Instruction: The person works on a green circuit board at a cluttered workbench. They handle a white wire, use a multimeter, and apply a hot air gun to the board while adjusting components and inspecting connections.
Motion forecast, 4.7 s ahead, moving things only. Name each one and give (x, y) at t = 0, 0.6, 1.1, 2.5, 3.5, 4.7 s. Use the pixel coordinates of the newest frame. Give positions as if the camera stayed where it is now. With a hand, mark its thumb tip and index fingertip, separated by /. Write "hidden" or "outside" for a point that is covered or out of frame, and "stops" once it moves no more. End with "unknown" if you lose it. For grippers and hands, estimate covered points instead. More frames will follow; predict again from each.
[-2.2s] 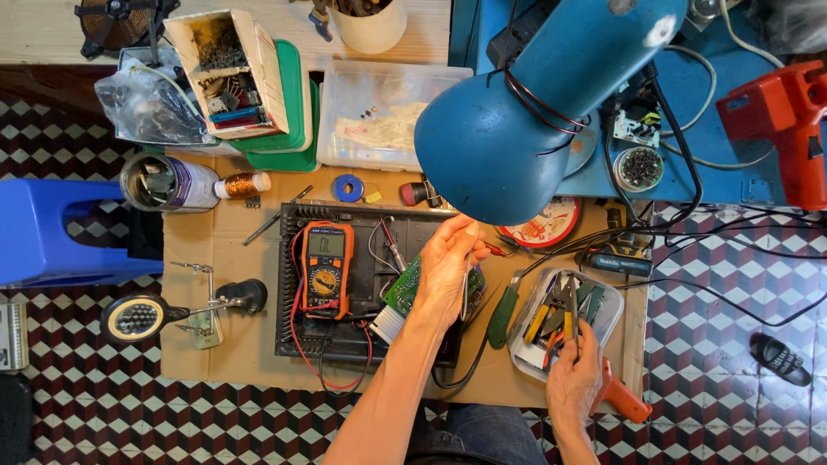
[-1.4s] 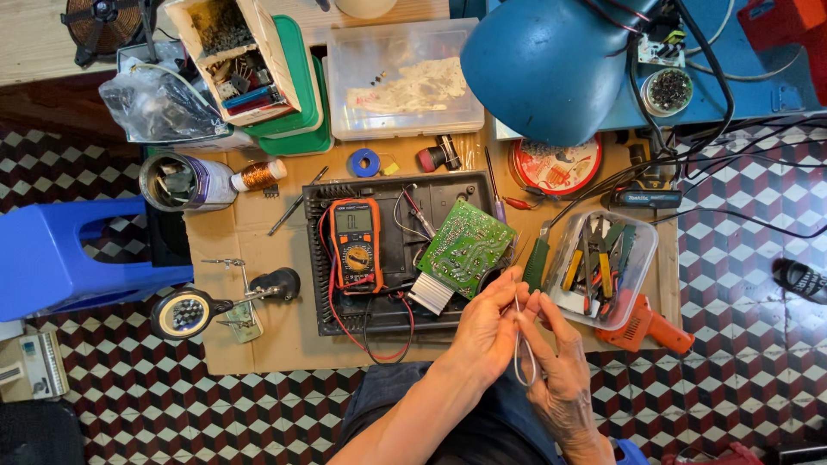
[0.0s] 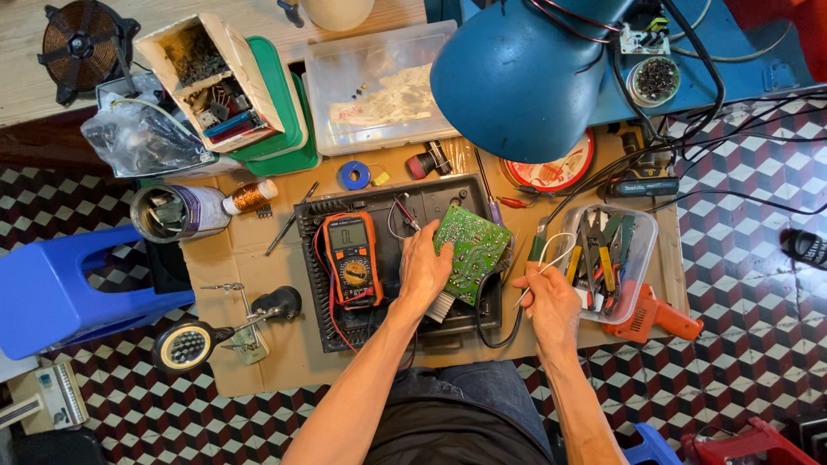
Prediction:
looped white wire: (552, 256) (536, 249) (527, 243) (546, 260) (214, 360) (512, 210)
green circuit board with heatsink: (469, 256) (468, 254) (485, 248) (439, 271) (365, 329) (458, 255)
purple and white tin can: (178, 213) (178, 213) (178, 213) (178, 213) (178, 213) (129, 224)
left hand: (448, 246)/(434, 222) (456, 247)/(438, 226) (475, 268)/(435, 218) (463, 277)/(432, 235) (302, 376)/(280, 389) (163, 243)/(60, 189)
right hand: (532, 271)/(525, 267) (516, 263)/(507, 259) (510, 259)/(500, 255) (524, 292)/(515, 280) (231, 415)/(224, 413) (507, 224)/(513, 214)

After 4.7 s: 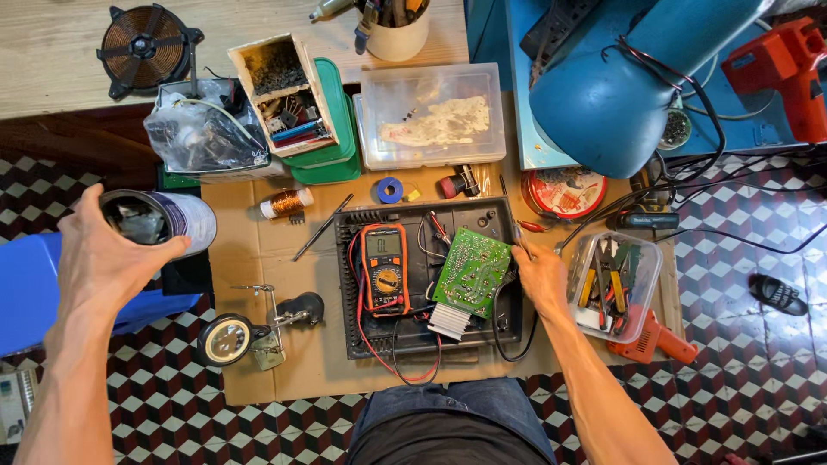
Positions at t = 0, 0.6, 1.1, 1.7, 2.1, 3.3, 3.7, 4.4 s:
looped white wire: (519, 235) (514, 289) (520, 347) (528, 357) (529, 330) (569, 204) (553, 238) (549, 222)
green circuit board with heatsink: (472, 274) (464, 306) (478, 326) (482, 340) (474, 324) (492, 227) (501, 240) (491, 235)
purple and white tin can: (158, 223) (432, 205) (476, 221) (492, 236) (476, 236) hidden hidden hidden
left hand: (188, 245)/(91, 184) (447, 235)/(391, 167) (490, 251)/(451, 180) (517, 274)/(490, 191) (417, 257)/(429, 260) (487, 229)/(462, 195) (497, 241)/(461, 216) (469, 230)/(451, 213)
right hand: (515, 247)/(520, 239) (509, 305)/(510, 301) (513, 349)/(511, 344) (516, 360)/(515, 353) (515, 335)/(515, 331) (548, 218)/(545, 222) (529, 239)/(520, 246) (518, 226)/(515, 219)

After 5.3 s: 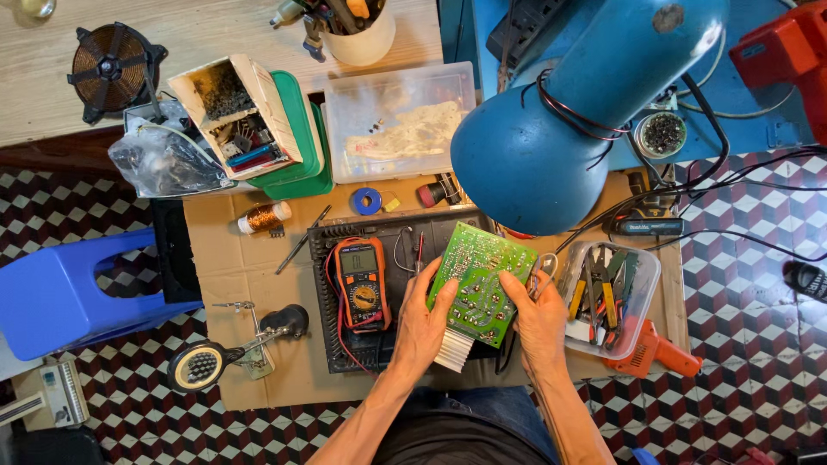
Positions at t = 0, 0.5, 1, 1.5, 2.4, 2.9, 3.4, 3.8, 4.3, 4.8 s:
looped white wire: (543, 269) (535, 276) (577, 298) (591, 304) (408, 340) (398, 332) (427, 308) (407, 281) (405, 299) (402, 317)
green circuit board with heatsink: (481, 284) (479, 295) (483, 300) (482, 301) (488, 265) stops
red soldering gun with label: (787, 62) (787, 62) (787, 62) (787, 62) (787, 62) (787, 62) (787, 62) (787, 62) (798, 32) outside
left hand: (451, 284)/(439, 261) (448, 277)/(425, 254) (475, 264)/(465, 234) (465, 268)/(444, 233) (452, 331)/(456, 311) (459, 326)/(469, 307) (483, 312)/(480, 296) (462, 273)/(459, 260) (425, 290)/(417, 278) (455, 299)/(447, 284)
right hand: (508, 280)/(509, 267) (505, 288)/(503, 280) (560, 293)/(547, 289) (570, 304)/(568, 291) (486, 398)/(515, 354) (733, 336)/(730, 322) (794, 225)/(780, 210) outside (783, 86)/(788, 82) outside

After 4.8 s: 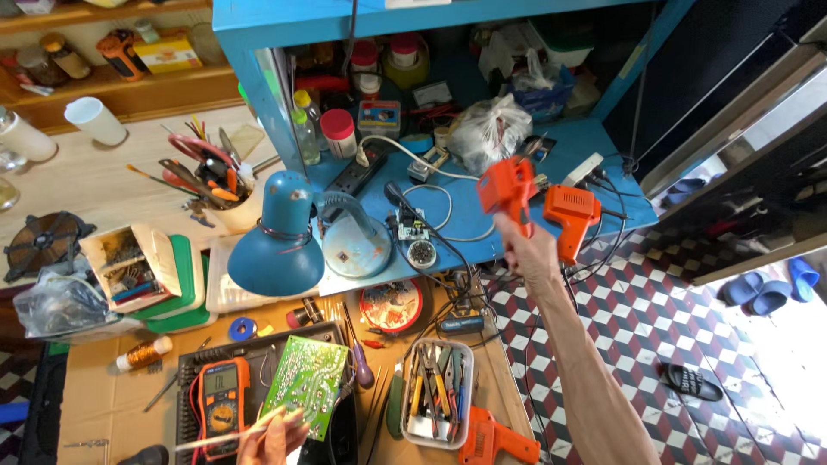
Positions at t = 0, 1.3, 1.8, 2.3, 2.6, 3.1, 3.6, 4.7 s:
looped white wire: (220, 438) hidden hidden hidden hidden (290, 381) (280, 375) (234, 396)
red soldering gun with label: (508, 191) (482, 188) (473, 206) (473, 206) (473, 206) (473, 206) (473, 206) (479, 188)
orange soldering gun with vents: (571, 216) (571, 216) (583, 215) (597, 230) (693, 340) (580, 393) (558, 293) (557, 219)
right hand: (507, 220)/(510, 236) (467, 202)/(480, 205) (557, 240)/(596, 239) (582, 268)/(593, 259) (641, 319)/(642, 315) (534, 377)/(533, 368) (556, 315)/(580, 312) (459, 212)/(474, 218)

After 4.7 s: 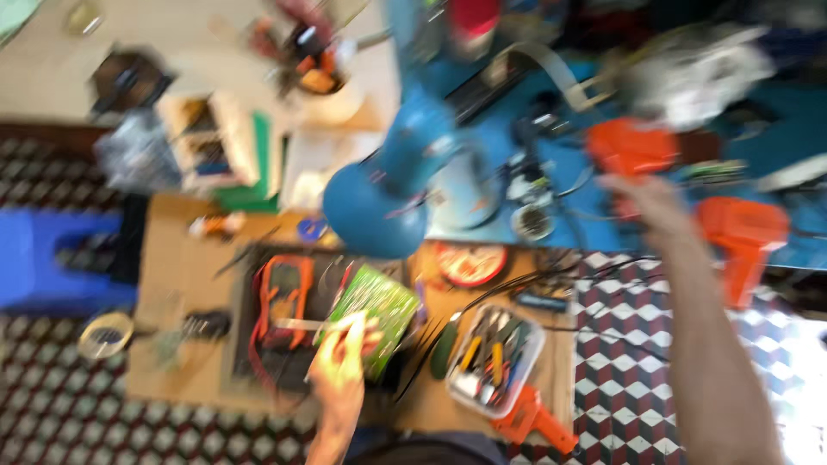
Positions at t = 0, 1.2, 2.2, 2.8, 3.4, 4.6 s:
looped white wire: (310, 324) (312, 281) (310, 284) (319, 289) stops
red soldering gun with label: (631, 152) (479, 368) (457, 363) (446, 356) stops
left hand: (356, 334)/(362, 322) (343, 293)/(344, 283) (340, 289)/(346, 279) (346, 292)/(349, 283) stops
right hand: (600, 183)/(615, 195) (422, 371)/(425, 368) (407, 372)/(419, 356) (397, 363)/(408, 356) (397, 359)/(407, 349) (402, 363)/(414, 351)

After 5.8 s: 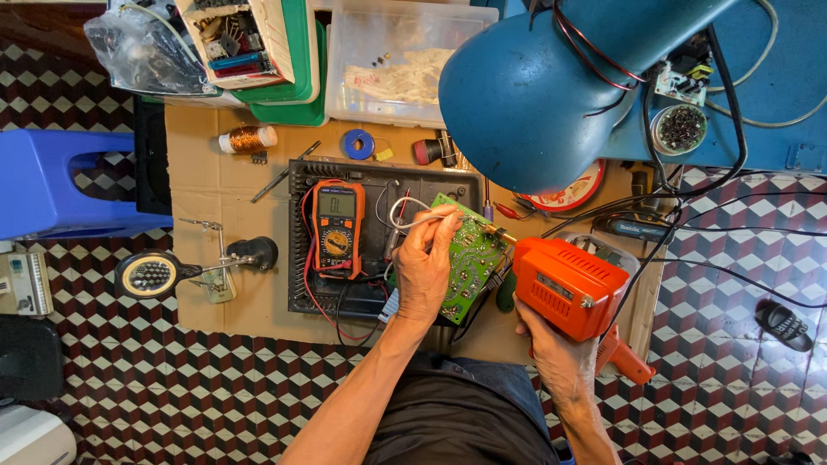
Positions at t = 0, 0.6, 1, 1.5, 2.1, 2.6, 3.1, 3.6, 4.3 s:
looped white wire: (412, 214) (413, 213) (413, 214) (419, 216) (439, 208) (434, 209) (444, 208) (450, 207) (432, 200)
left hand: (452, 221)/(453, 208) (451, 221)/(453, 207) (453, 221)/(453, 208) (455, 221)/(456, 210) (461, 218)/(462, 204) (460, 219)/(461, 201) (466, 218)/(465, 202) (469, 218)/(471, 201) (460, 216)/(460, 195)

